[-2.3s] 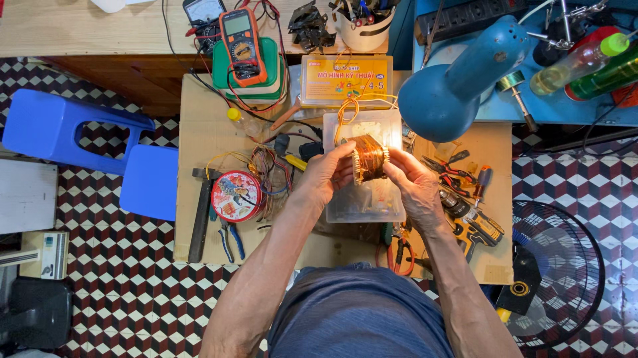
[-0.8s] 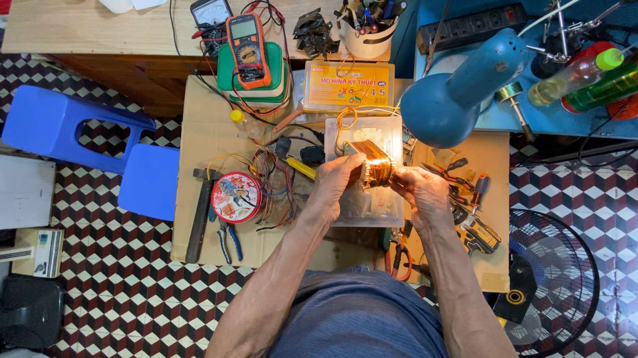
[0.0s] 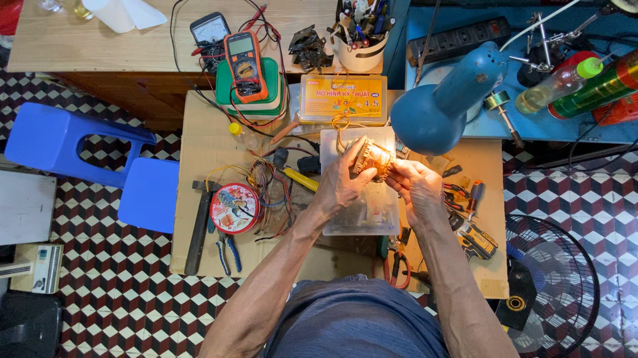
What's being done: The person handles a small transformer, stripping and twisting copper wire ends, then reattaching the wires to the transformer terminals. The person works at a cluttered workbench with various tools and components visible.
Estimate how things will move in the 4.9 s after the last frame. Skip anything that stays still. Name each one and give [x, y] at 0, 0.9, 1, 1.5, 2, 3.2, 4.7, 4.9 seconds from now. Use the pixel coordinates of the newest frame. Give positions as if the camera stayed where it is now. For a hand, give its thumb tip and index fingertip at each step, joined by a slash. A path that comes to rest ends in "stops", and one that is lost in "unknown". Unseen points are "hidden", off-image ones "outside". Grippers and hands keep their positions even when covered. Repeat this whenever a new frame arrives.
copper-wound transformer with yellow leads: [372, 160] [256, 119] [222, 126] [186, 201] [315, 197] [367, 183] [362, 172] [364, 173]
translucent plastic box: [360, 181] [361, 180] [366, 181] [378, 203] [360, 185] [352, 190] stops
left hand: [375, 171]/[364, 134] [248, 122]/[234, 96] [209, 131]/[197, 106] [166, 192]/[164, 177] [304, 169]/[303, 161] [369, 187]/[346, 159] [350, 177]/[354, 170] [348, 175]/[355, 171]
right hand: [400, 162]/[395, 161] [385, 204]/[389, 191] [394, 203]/[396, 192] [417, 212]/[413, 198] [399, 159]/[406, 148] [380, 201]/[378, 187] [375, 170]/[369, 173] [376, 168]/[369, 169]

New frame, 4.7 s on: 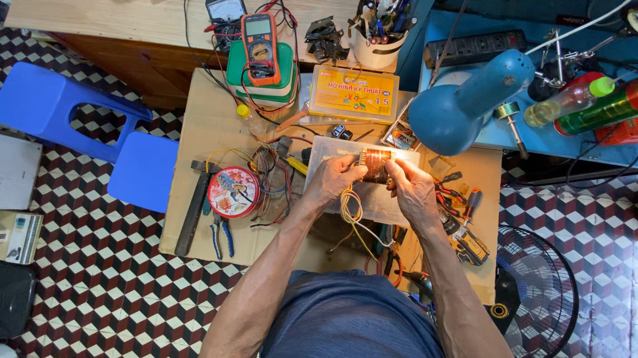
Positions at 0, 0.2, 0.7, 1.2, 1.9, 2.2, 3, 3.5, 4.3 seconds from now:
left hand: [363, 168]/[366, 163] [361, 166]/[366, 164] [356, 173]/[369, 164] [352, 166]/[360, 160] [345, 171]/[350, 165] [341, 168]/[349, 164] [304, 177]/[316, 176] [301, 169]/[305, 169] [297, 179]/[293, 169]
right hand: [389, 163]/[382, 166] [389, 162]/[382, 163] [390, 162]/[381, 169] [392, 161]/[383, 162] [395, 159]/[387, 162] [394, 162]/[386, 167] [397, 160]/[389, 163] [330, 169]/[328, 159] [354, 170]/[364, 156]

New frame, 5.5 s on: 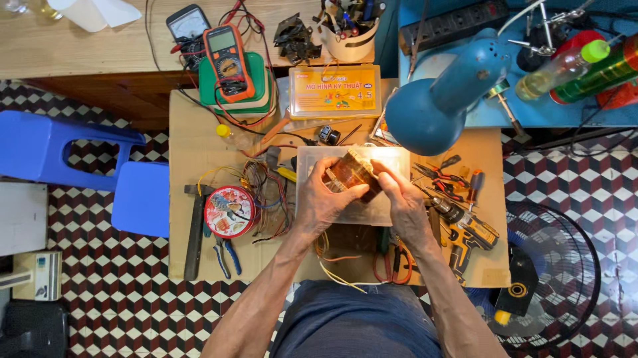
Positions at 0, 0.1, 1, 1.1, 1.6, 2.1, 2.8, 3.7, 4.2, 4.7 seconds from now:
copper-wound transformer with yellow leads: [354, 176] [357, 177] [352, 183] [350, 187] [354, 187] [353, 189] [336, 187] [340, 192] [351, 190] [352, 192]
left hand: [364, 189]/[342, 163] [364, 182]/[345, 163] [371, 202]/[336, 158] [370, 200]/[340, 162] [375, 198]/[343, 172] [376, 202]/[340, 169] [349, 195]/[322, 180] [336, 195]/[323, 178] [346, 198]/[334, 172] [349, 199]/[337, 174]
right hand: [382, 177]/[372, 162] [386, 177]/[375, 166] [365, 188]/[369, 178] [364, 189]/[370, 178] [366, 184]/[371, 181] [389, 172]/[383, 175] [381, 174]/[375, 178] [421, 189]/[421, 189] [388, 196]/[379, 191] [388, 198]/[384, 198]

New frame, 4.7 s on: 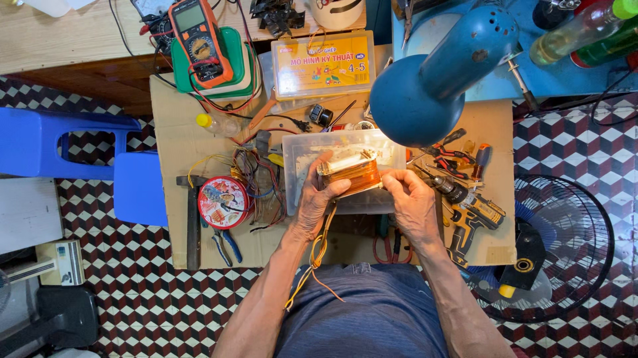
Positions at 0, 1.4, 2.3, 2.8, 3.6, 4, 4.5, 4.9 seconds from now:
copper-wound transformer with yellow leads: [350, 174] [351, 167] [366, 168] [375, 172] [384, 172] [389, 169] [384, 171] [366, 169]
left hand: [346, 184]/[334, 153] [370, 189]/[334, 153] [379, 187]/[352, 146] [378, 193]/[363, 146] [384, 191]/[369, 150] [386, 192]/[368, 156] [384, 192]/[363, 154] [378, 187]/[352, 152]
right hand: [390, 178]/[386, 177] [373, 180]/[365, 172] [382, 185]/[377, 163] [383, 178]/[384, 162] [402, 174]/[407, 167] [412, 165]/[415, 163] [403, 170]/[408, 165] [409, 170]/[405, 163]

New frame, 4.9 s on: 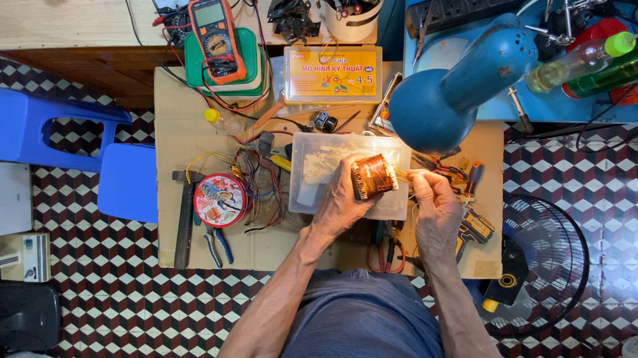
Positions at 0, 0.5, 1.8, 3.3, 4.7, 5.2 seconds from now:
left hand: [384, 194]/[361, 159] [377, 195]/[368, 167] [382, 183]/[373, 175] [382, 172]/[373, 172] [381, 173]/[374, 169] [382, 175]/[375, 165]
right hand: [416, 180]/[411, 173] [383, 191]/[389, 173] [379, 191]/[384, 174] stops

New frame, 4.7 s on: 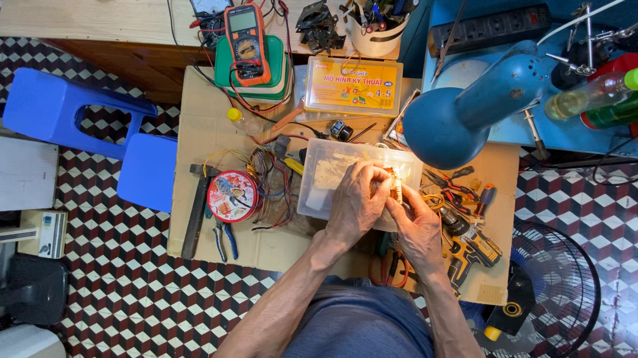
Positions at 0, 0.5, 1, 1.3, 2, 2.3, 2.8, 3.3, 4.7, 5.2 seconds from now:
copper-wound transformer with yellow leads: [385, 184] [385, 184] [385, 184] [385, 185] [383, 183] [384, 184] [380, 187] [377, 187] [425, 185] [428, 185]
left hand: [390, 183]/[383, 178] [390, 185]/[385, 174] [392, 186]/[385, 179] [389, 184]/[385, 176] [374, 202]/[364, 165] [377, 203]/[364, 164] [376, 207]/[368, 169] [378, 212]/[366, 173] [404, 203]/[414, 157] [409, 208]/[412, 162]
right hand: [388, 201]/[392, 182] [389, 200]/[392, 181] [389, 199]/[392, 181] [388, 199]/[391, 180] [389, 199]/[392, 183] [389, 199]/[406, 176] [368, 189]/[382, 179] [368, 184]/[380, 184] [439, 185]/[433, 175] [441, 183]/[437, 175]

